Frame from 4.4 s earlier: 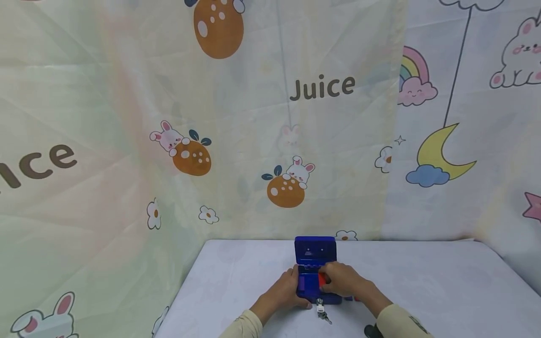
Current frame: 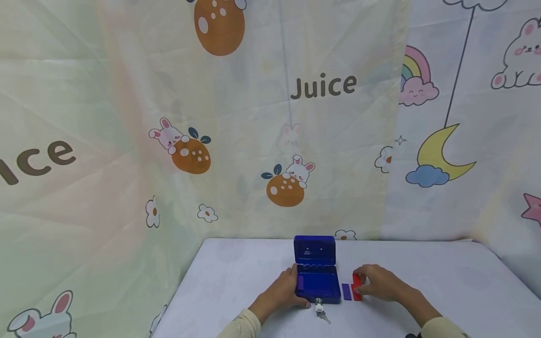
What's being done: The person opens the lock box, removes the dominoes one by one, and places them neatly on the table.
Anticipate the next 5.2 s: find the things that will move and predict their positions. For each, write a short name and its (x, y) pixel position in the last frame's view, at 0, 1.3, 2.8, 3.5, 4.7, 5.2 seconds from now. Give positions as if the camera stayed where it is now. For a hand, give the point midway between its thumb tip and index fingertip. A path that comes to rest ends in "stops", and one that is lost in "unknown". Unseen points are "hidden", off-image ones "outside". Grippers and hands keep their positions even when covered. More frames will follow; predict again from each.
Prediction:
red domino: (357, 280) (366, 289) stops
right hand: (358, 288) (366, 296) (365, 294) (338, 284) (304, 287) (303, 287)

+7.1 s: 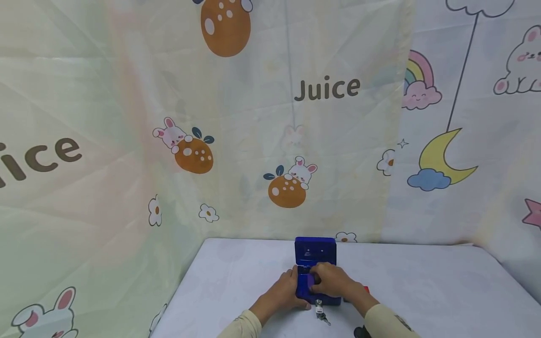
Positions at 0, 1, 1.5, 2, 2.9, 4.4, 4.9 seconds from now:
purple domino: (311, 281) (320, 280) (325, 281) (331, 280) (347, 281) (374, 292) (377, 294)
right hand: (313, 285) (323, 287) (327, 286) (333, 284) (350, 287) (376, 297) (380, 299)

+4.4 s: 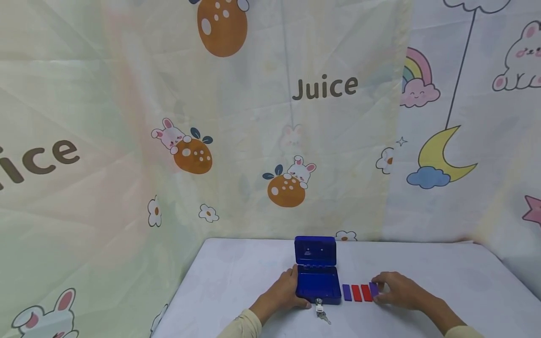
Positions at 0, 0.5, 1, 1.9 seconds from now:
left hand: (307, 285) (307, 286) (306, 286) (287, 309)
right hand: (376, 295) (380, 298) (383, 297) (405, 308)

